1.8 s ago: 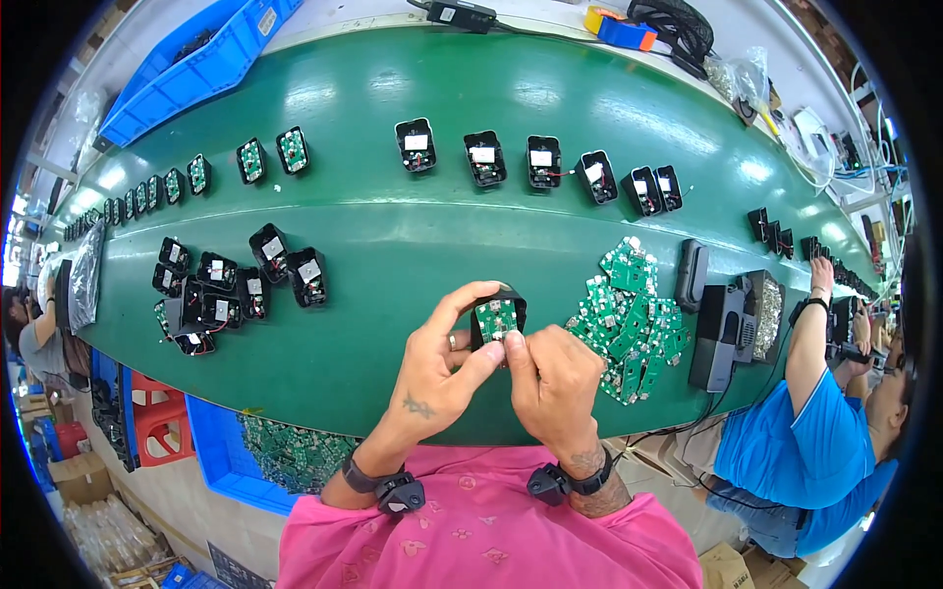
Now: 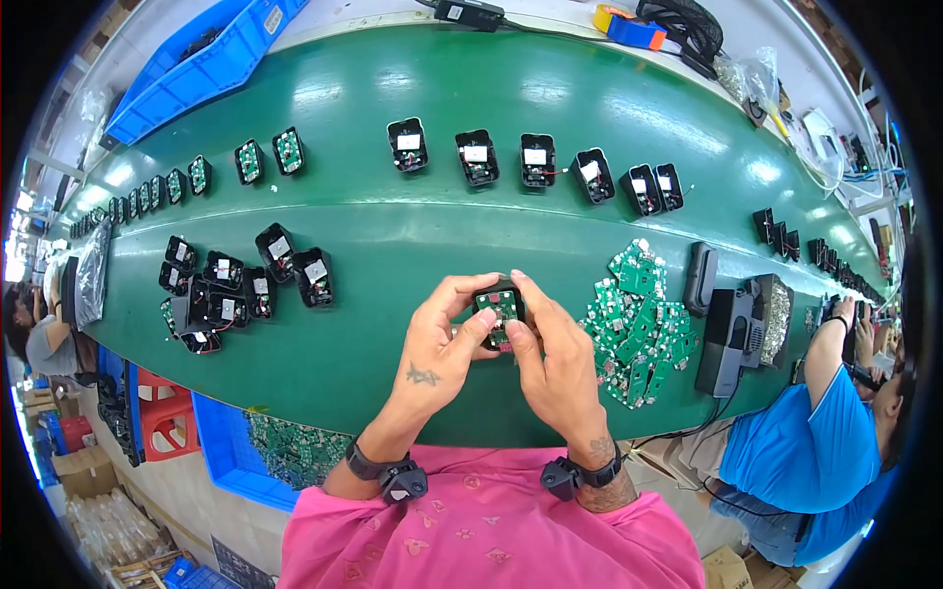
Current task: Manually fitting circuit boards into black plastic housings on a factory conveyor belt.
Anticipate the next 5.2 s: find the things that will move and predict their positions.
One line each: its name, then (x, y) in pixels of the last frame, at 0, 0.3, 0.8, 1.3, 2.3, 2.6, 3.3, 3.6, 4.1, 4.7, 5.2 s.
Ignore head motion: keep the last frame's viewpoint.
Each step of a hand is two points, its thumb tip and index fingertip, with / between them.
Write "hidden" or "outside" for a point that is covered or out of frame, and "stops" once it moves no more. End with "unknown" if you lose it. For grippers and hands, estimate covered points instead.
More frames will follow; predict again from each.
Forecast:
black plastic housing: (498, 315) (500, 315) (486, 302) (411, 295) (343, 151) stops
green circuit board: (498, 314) (500, 312) (486, 301) hidden (342, 148) stops
black plastic housing: (407, 144) (407, 144) (407, 144) (407, 144) (407, 144) (395, 150) (525, 345) (542, 347) (531, 334) (549, 335) (567, 331)
left hand: (492, 312)/(495, 280) (493, 307)/(497, 280) (479, 294)/(482, 269) (420, 290)/(428, 259) (326, 143)/(320, 118) (376, 184)/(374, 126) (492, 378)/(495, 341) (527, 360)/(531, 353) (531, 330)/(540, 339) (537, 343)/(548, 332) (555, 349)/(559, 300)
right hand: (514, 326)/(520, 270) (513, 319)/(514, 264) (498, 302)/(495, 263) (447, 306)/(458, 260) (461, 346)/(465, 320) (459, 348)/(464, 327) (519, 352)/(519, 336) (621, 298)/(638, 274) (689, 295)/(695, 283) (579, 331)/(572, 325) (566, 340)/(568, 320)

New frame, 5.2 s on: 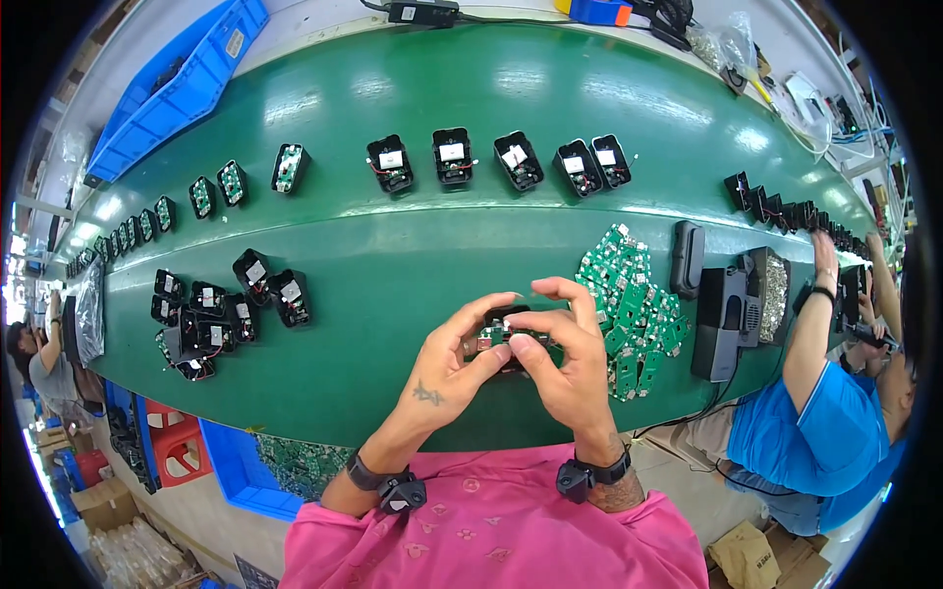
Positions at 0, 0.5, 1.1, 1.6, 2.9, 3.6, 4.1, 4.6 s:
black plastic housing: (507, 333) (502, 316) (508, 315) (503, 323) (487, 329) (489, 326) (489, 323) (332, 203)
green circuit board: (508, 337) (507, 324) (515, 336) (505, 325) (484, 329) (488, 323) (489, 320) (332, 202)
left hand: (509, 351)/(510, 297) (502, 340)/(500, 286) (499, 351)/(519, 301) (509, 348)/(508, 288) (486, 338)/(488, 292) (479, 310)/(481, 280) (479, 310)/(479, 279) (319, 189)/(328, 173)
right hand: (520, 340)/(520, 319) (526, 345)/(528, 339) (524, 349)/(528, 353) (534, 317)/(531, 311) (508, 336)/(522, 341) (505, 326)/(503, 267) (500, 321)/(498, 273) (466, 324)/(469, 271)

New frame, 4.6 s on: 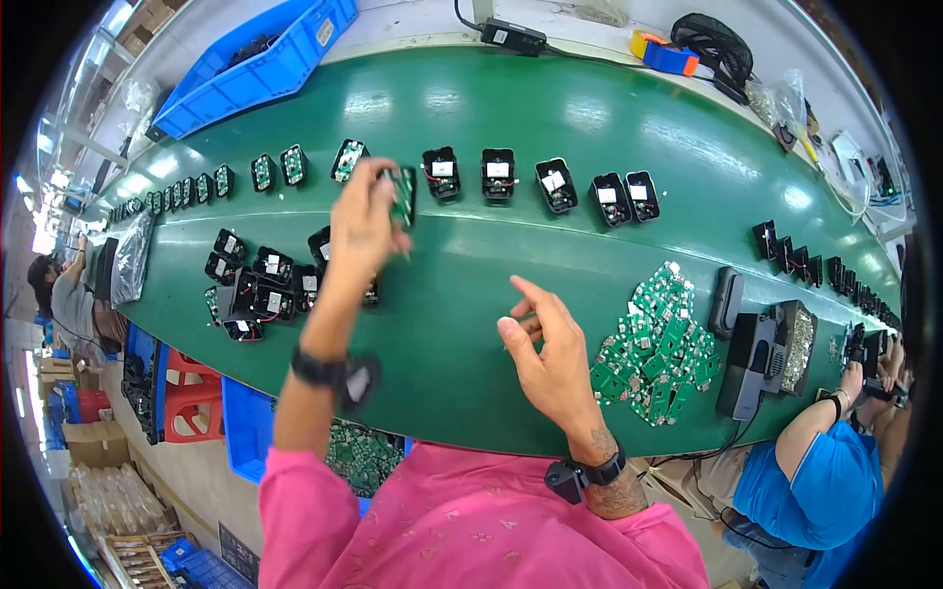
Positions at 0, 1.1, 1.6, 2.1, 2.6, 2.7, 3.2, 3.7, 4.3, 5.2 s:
black plastic housing: (398, 199) (373, 168) stops
green circuit board: (398, 197) (371, 166) stops
black plastic housing: (441, 172) (502, 310) (546, 327) (541, 325) (547, 325) (549, 326) (562, 328) (577, 341) (568, 326) (568, 339)
green circuit board: hidden (616, 328) (560, 342) (556, 370) (559, 347) (560, 350) (562, 345) (563, 355) (567, 348) (566, 364)
left hand: (385, 184)/(394, 171) (469, 314)/(510, 286) (546, 357)/(557, 341) (536, 352)/(569, 315) (541, 354)/(567, 333) (541, 356)/(573, 326) (569, 373)/(559, 298) (574, 359)/(573, 309) (555, 358)/(560, 296) (551, 373)/(570, 322)
right hand: (505, 327)/(514, 279) (624, 299)/(612, 304) (570, 346)/(574, 317) (556, 388)/(561, 356) (574, 346)/(584, 323) (582, 345)/(586, 326) (579, 347)/(589, 333) (564, 357)/(566, 342) (577, 366)/(584, 364) (574, 374)/(583, 376)

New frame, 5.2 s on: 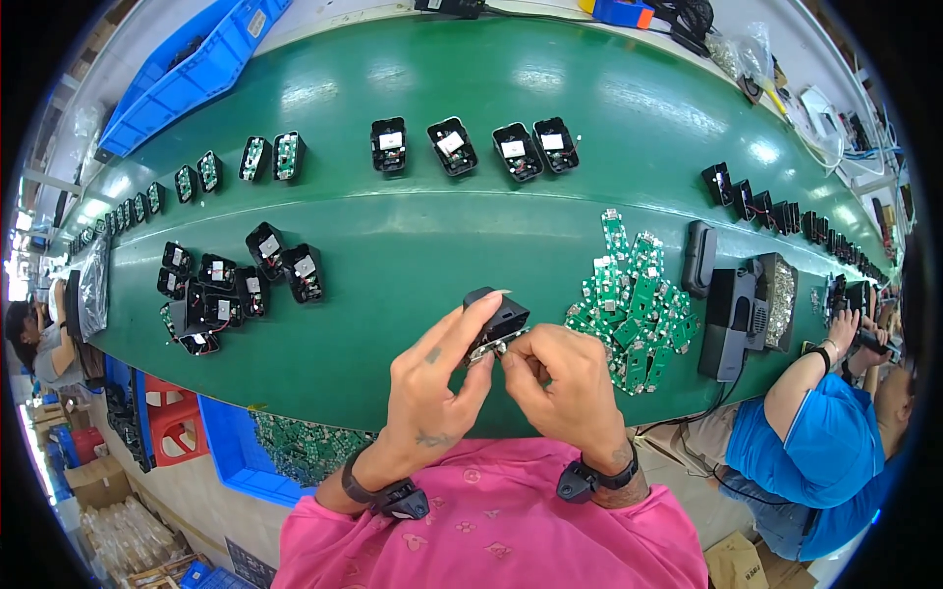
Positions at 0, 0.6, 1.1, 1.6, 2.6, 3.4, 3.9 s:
black plastic housing: (495, 317) (495, 312) (500, 335) (512, 302) (503, 309) stops
green circuit board: (497, 345) (492, 343) (529, 349) (519, 352) (500, 312) (504, 311) (502, 304)
left hand: (483, 355)/(493, 297) (492, 353)/(497, 288) (507, 358)/(537, 291) (514, 325)/(531, 277) (491, 312)/(487, 273) (495, 307)/(492, 273) (494, 301)/(492, 270)
right hand: (509, 355)/(519, 356) (523, 331)/(532, 331) (563, 314)/(565, 332) (542, 330)/(557, 357) (508, 310)/(513, 266) (514, 301)/(510, 260) (508, 299)/(508, 264)

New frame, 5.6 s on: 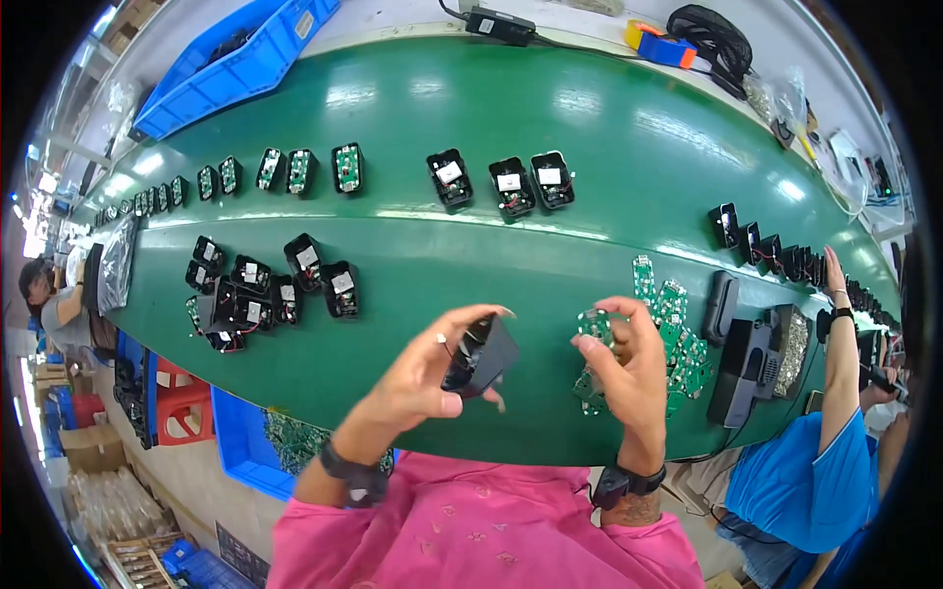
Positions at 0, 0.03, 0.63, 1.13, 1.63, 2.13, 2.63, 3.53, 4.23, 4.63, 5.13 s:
black plastic housing: (479, 356) (482, 364) (495, 333) (494, 331) (514, 327) (536, 326) (552, 317) (530, 323) (542, 342) (553, 327) (571, 344)
green circuit board: (592, 342) (589, 343) (557, 372) (531, 346) (522, 341) (544, 339) (554, 345) (538, 339) (568, 369) (549, 348) (574, 345)
left hand: (459, 395)/(487, 296) (458, 395)/(494, 307) (521, 360)/(531, 351) (516, 360)/(529, 345) (523, 359)/(516, 294) (548, 355)/(541, 298) (542, 352)/(558, 302) (522, 350)/(522, 295) (535, 367)/(545, 316) (523, 334)/(528, 282) (553, 353)/(564, 315)
right hand: (591, 337)/(606, 318) (584, 339)/(598, 322) (582, 362)/(587, 344) (552, 346)/(558, 334) (544, 345)/(554, 326) (561, 351)/(561, 342) (561, 364)/(572, 366) (550, 352)/(561, 355) (561, 353)/(562, 368) (550, 363)/(555, 378) (573, 360)/(578, 365)

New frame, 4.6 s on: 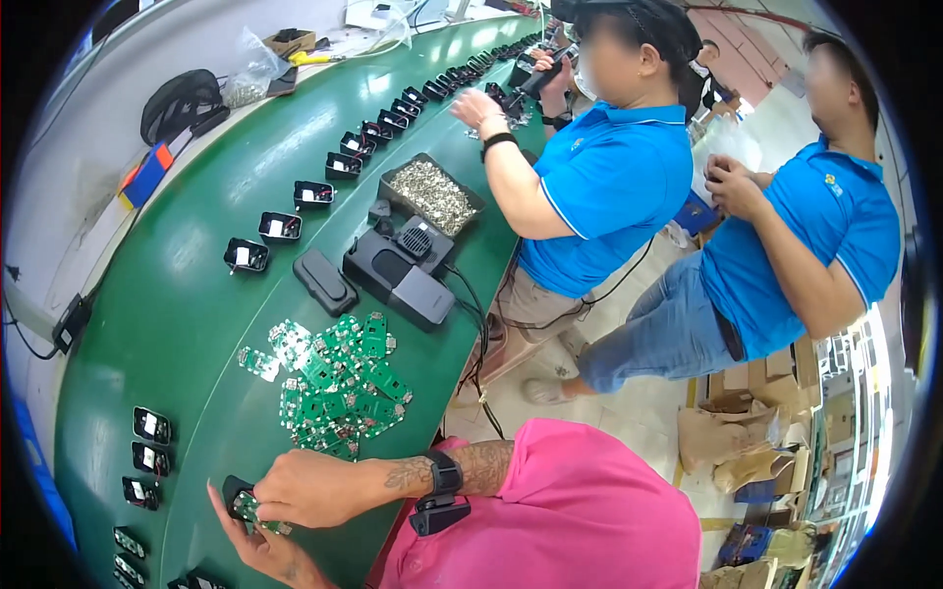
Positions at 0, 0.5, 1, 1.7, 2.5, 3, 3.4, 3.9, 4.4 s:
black plastic housing: (240, 498) (250, 497) (253, 501) (154, 539) hidden hidden (129, 535) stops
green circuit board: (253, 511) (248, 498) (250, 502) (152, 540) hidden hidden (127, 535) stops
black plastic housing: (141, 492) (141, 492) (141, 492) (141, 492) (143, 491) (265, 518) (278, 510) (270, 502) (274, 490)
green circuit board: (258, 362) (258, 362) (258, 362) (258, 362) (260, 385) (262, 401) (281, 505) (281, 511) (280, 494)
left hand: (251, 513)/(212, 487) (262, 507)/(238, 479) (256, 502)/(240, 478) (149, 539)/(136, 523) (155, 498)/(121, 481) (272, 533)/(241, 497) (286, 515)/(273, 491) (285, 508)/(256, 476) (289, 501)/(245, 474)
right hand: (265, 517)/(290, 510) (272, 495)/(283, 488) (263, 487)/(238, 463) (242, 524)/(212, 500) (269, 358)/(263, 347) (267, 413)/(249, 394) (283, 495)/(267, 485) (284, 503)/(272, 487) (291, 489)/(273, 476)

